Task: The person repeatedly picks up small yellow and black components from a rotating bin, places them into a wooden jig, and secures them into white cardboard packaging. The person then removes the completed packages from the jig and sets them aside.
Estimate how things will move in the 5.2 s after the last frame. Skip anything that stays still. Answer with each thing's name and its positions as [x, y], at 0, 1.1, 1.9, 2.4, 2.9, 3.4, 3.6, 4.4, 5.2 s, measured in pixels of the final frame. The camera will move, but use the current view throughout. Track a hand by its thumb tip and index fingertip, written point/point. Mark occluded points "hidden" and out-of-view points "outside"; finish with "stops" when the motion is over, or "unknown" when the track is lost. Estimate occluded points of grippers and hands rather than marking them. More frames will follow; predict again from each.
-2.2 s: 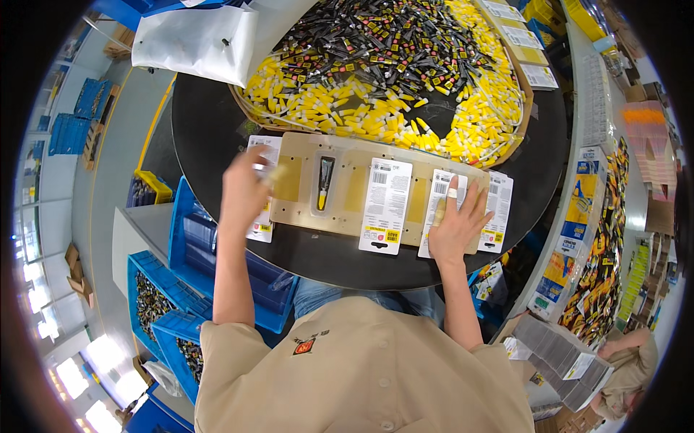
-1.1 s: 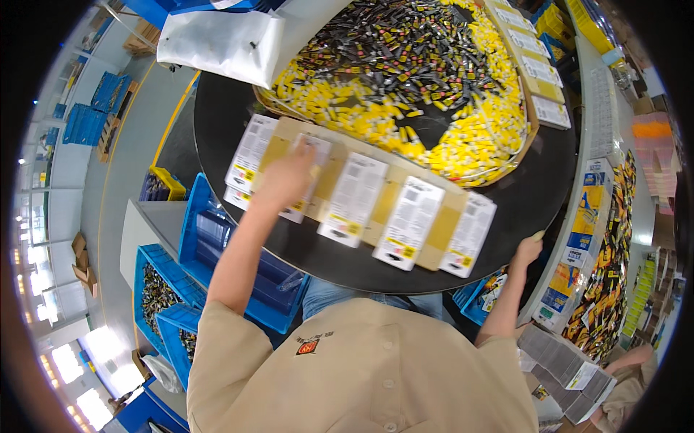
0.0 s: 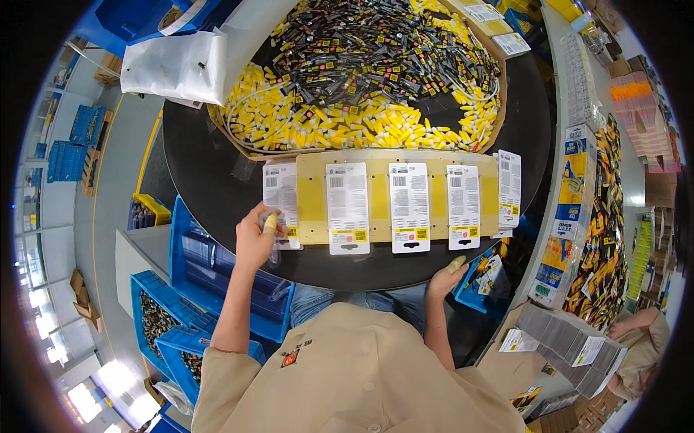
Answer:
carded glue package: [463, 206] [600, 182] hidden hidden hidden hidden hidden hidden hidden
black glue tube: hidden hidden [467, 174] [463, 184] [458, 195] [450, 197] stops
black glue tube: hidden hidden hidden hidden [394, 177] [394, 191] stops
black glue tube: hidden hidden hidden hidden hidden hidden [327, 111] hidden [332, 188]
yellow nozzle: hidden hidden hidden hidden hidden hidden hidden [410, 190] [393, 215]
left hand: [272, 219]/[279, 212] [449, 222]/[458, 185] [415, 208]/[407, 172] [387, 201]/[368, 167] [331, 185]/[308, 152] [326, 112]/[339, 104] [338, 117]/[330, 108] [378, 182]/[373, 155] [347, 118]/[357, 112]
right hand: [460, 257]/[468, 256] [582, 181]/[581, 178] [450, 172]/[459, 159] [396, 97]/[400, 91] [392, 191]/[400, 165] [452, 195]/[455, 191] [454, 164]/[458, 159] [414, 202]/[420, 196] [491, 197]/[506, 189]

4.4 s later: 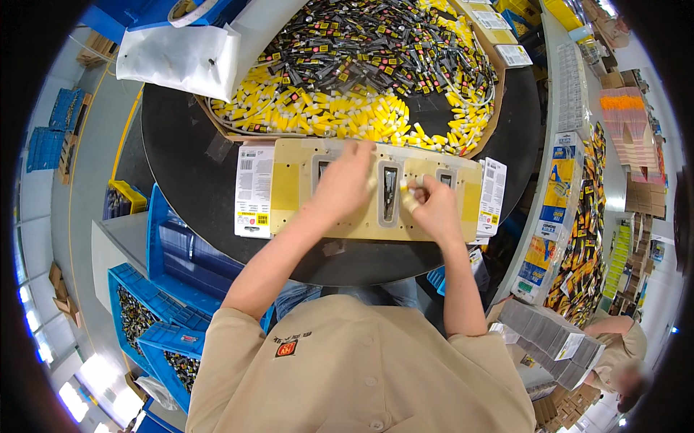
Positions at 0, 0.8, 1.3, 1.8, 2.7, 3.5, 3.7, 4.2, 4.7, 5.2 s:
three-slot wooden jig: [380, 189] [380, 189] [380, 189] [380, 189] [338, 192] [170, 100] hidden hidden hidden hidden
three-slot wooden jig: [491, 24] [491, 24] [491, 24] [491, 24] [503, 42] [449, 171] [404, 189] [379, 193] stops
white printed backing card: [254, 193] [254, 193] [255, 190] [292, 194] [270, 187] hidden hidden hidden hidden hidden
white printed backing card: hidden hidden [493, 195] [383, 205] [343, 200] hidden hidden hidden hidden hidden
white printed backing card: [491, 197] [493, 187] [509, 194] [422, 204] [392, 217] hidden hidden hidden hidden hidden
carded glue package: hidden hidden hidden hidden hidden [429, 192] [358, 205] [324, 204] [308, 200] hidden
carded glue package: hidden hidden hidden hidden hidden [472, 168] [416, 195] [388, 204] [346, 182] hidden
carded glue package: hidden hidden hidden hidden hidden [504, 152] [465, 189] [428, 210] [353, 181] hidden
clear plastic blister: hidden hidden hidden hidden hidden hidden hidden [227, 209] [416, 259] [443, 198]
yellow nozzle: [406, 186] [388, 210] [388, 210] hidden hidden hidden hidden hidden hidden hidden
left hand: [371, 175]/[368, 147] [342, 106]/[353, 101] [276, 194]/[274, 167] [274, 191]/[271, 182] [331, 226]/[352, 190] [344, 247]/[353, 241] [286, 231]/[293, 226] [227, 191]/[229, 180] [419, 251]/[439, 192] [443, 212]/[445, 181]
right hand: [407, 197]/[412, 191] [481, 195]/[495, 188] [512, 204]/[520, 198] [429, 196]/[447, 172] [502, 215]/[493, 218] [497, 213]/[501, 217] [466, 243]/[463, 242] [425, 243]/[429, 222] [356, 248]/[346, 214] [550, 147]/[547, 142]

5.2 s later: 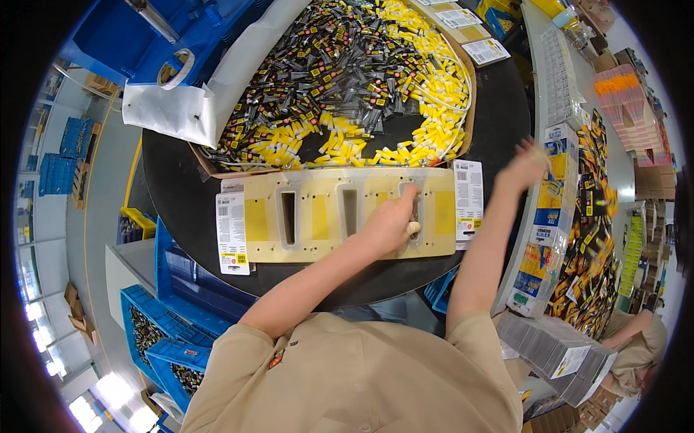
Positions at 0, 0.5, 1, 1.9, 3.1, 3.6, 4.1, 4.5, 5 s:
white printed backing card: hidden hidden [232, 231] [232, 231] [232, 231] [232, 231] [236, 233] [278, 227] [291, 229]
white printed backing card: hidden hidden hidden hidden hidden hidden [465, 202] [350, 226] [351, 226]
white printed backing card: hidden hidden hidden hidden [460, 204] [470, 195] [486, 196] [383, 223] [409, 223]
clear plastic blister: hidden [368, 216] [352, 215] [352, 215] [352, 215] [352, 215] [352, 215] hidden hidden
black glue tube: hidden [414, 103] [392, 209] [392, 209] [392, 209] [392, 209] [392, 209] hidden hidden
black glue tube: hidden hidden [379, 141] [349, 207] [349, 207] [349, 207] [349, 207] hidden hidden
left hand: [416, 228]/[415, 196] [376, 222]/[369, 182] [347, 218]/[332, 183] [326, 120]/[307, 120] [297, 154]/[301, 146] [288, 221]/[282, 218] [235, 229]/[214, 218] [265, 226]/[258, 212] [296, 236]/[288, 193]
right hand: [536, 144]/[533, 139] [414, 108]/[412, 105] [378, 154]/[381, 146] [359, 151]/[361, 146] [391, 227]/[394, 216] [471, 205]/[488, 191] [481, 213]/[488, 207] [398, 219]/[407, 196] [491, 187]/[505, 179]

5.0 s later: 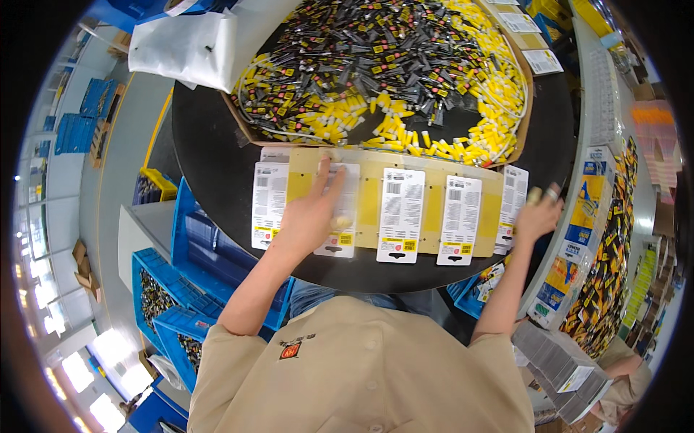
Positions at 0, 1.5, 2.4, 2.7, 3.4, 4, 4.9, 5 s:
three-slot wooden jig: [518, 26] [445, 195] [394, 195] stops
three-slot wooden jig: hidden outside [520, 25] stops
white printed backing card: hidden [414, 206] [341, 202] [337, 186] hidden hidden hidden hidden
white printed backing card: hidden [467, 205] [394, 207] hidden hidden hidden hidden hidden
white printed backing card: hidden [503, 205] [409, 205] [327, 194] hidden hidden hidden hidden
stack of clear plastic blisters: hidden hidden [196, 238] [322, 279] [458, 211] [392, 204] hidden hidden
black glue tube: hidden hidden hidden hidden [469, 65] [458, 191] hidden hidden
left hand: [340, 217]/[338, 171] [212, 236]/[209, 230] [187, 236]/[177, 237] [301, 260]/[307, 242] [463, 211]/[461, 181] [406, 201]/[391, 169] [334, 149]/[328, 131] [347, 113]/[343, 100]
right hand: [532, 196]/[545, 190] [479, 265]/[478, 263] [403, 251]/[399, 229] [361, 227]/[354, 215] [468, 68]/[476, 61] [457, 166]/[459, 159] [409, 174]/[410, 165] [414, 163]/[416, 158]

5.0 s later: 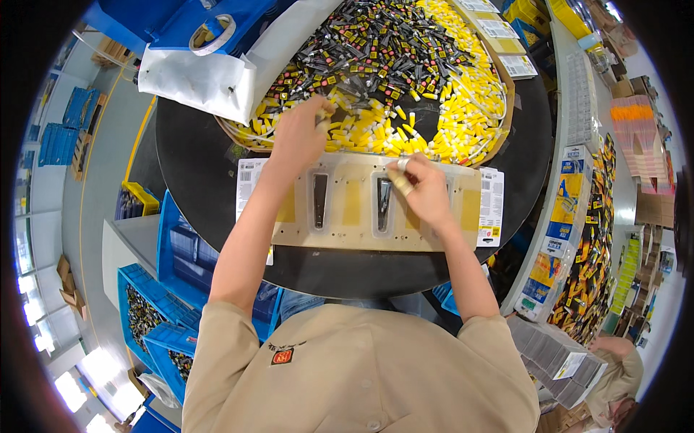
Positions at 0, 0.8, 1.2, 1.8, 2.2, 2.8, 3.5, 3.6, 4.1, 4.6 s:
cardboard bin of tubes and nozzles: [377, 83] [377, 83] [377, 83] [377, 83] [377, 83] [377, 83] [371, 82] [368, 82] [369, 90] [363, 78]
three-slot wooden jig: [377, 202] [377, 202] [377, 202] [377, 202] [377, 202] [377, 202] [350, 200] [319, 197] [208, 142] hidden
three-slot wooden jig: [497, 32] [497, 32] [497, 32] [497, 32] [497, 32] [497, 32] [508, 51] [508, 63] [496, 153] [396, 203]
white printed backing card: hidden hidden hidden hidden hidden hidden hidden hidden [493, 170] [344, 213]
white printed backing card: hidden hidden hidden hidden hidden hidden hidden hidden [517, 142] [405, 214]
white printed backing card: hidden hidden hidden hidden hidden hidden hidden hidden [534, 121] [458, 214]
white printed backing card: hidden [253, 201] [253, 201] [253, 201] [255, 204] [314, 208] [283, 197] [254, 183] [192, 111] hidden
white printed backing card: hidden hidden hidden hidden [492, 207] [380, 216] [353, 212] [318, 207] [202, 147] hidden
white printed backing card: hidden hidden [489, 209] [490, 204] [508, 207] [449, 221] [405, 222] [367, 223] hidden hidden
stack of clear plastic blisters: hidden hidden hidden hidden hidden hidden hidden hidden [346, 256] [263, 238]
yellow nozzle: hidden [395, 184] [383, 221] [383, 221] [383, 221] hidden hidden hidden hidden hidden
yellow nozzle: hidden hidden [405, 237] [439, 223] [439, 223] hidden hidden hidden hidden hidden
left hand: [331, 124]/[326, 112] [320, 201]/[312, 193] [331, 122]/[333, 117] [300, 231]/[324, 223] [261, 200]/[236, 171] [302, 212]/[295, 187] [342, 232]/[362, 196] [322, 210]/[332, 177] [352, 234]/[347, 202] [261, 216]/[258, 204]
right hand: [395, 171]/[397, 166] [392, 174]/[393, 161] [398, 228]/[409, 210] [492, 197]/[514, 188] [513, 211]/[518, 208] [450, 215]/[460, 190] [517, 221]/[511, 227] [493, 242]/[491, 243] [480, 251]/[484, 245] [454, 265]/[458, 265]

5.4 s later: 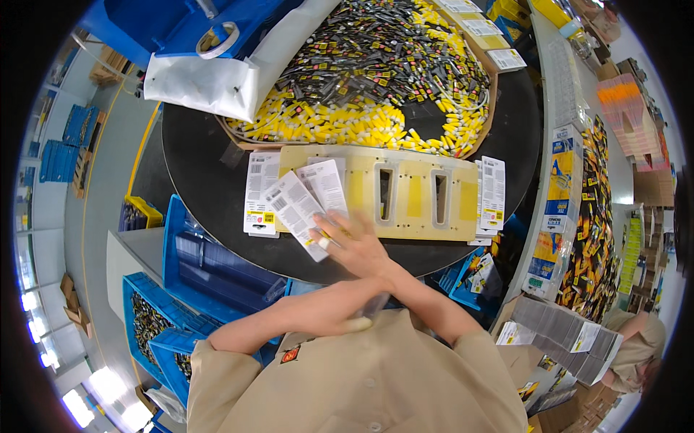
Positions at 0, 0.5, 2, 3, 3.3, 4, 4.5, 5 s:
white printed backing card: [323, 193] [615, 191] hidden hidden hidden hidden hidden hidden
white printed backing card: [295, 214] [608, 188] hidden hidden hidden hidden hidden hidden
stack of clear plastic blisters: [372, 306] [438, 206] [319, 198] hidden hidden hidden hidden hidden
black glue tube: hidden hidden hidden hidden [327, 86] [324, 180] stops
left hand: [370, 323]/[392, 290] [440, 210]/[446, 181] [331, 186]/[317, 165] [338, 106]/[338, 98] [326, 124]/[342, 119] [308, 173]/[330, 148] [365, 122]/[372, 121] [301, 211]/[324, 206]
right hand: [338, 247]/[326, 232] [563, 150]/[562, 148] [420, 97]/[422, 93] [401, 120]/[403, 116] [401, 156]/[395, 148] [436, 208]/[440, 188] [406, 219]/[401, 200] [441, 225]/[444, 214]

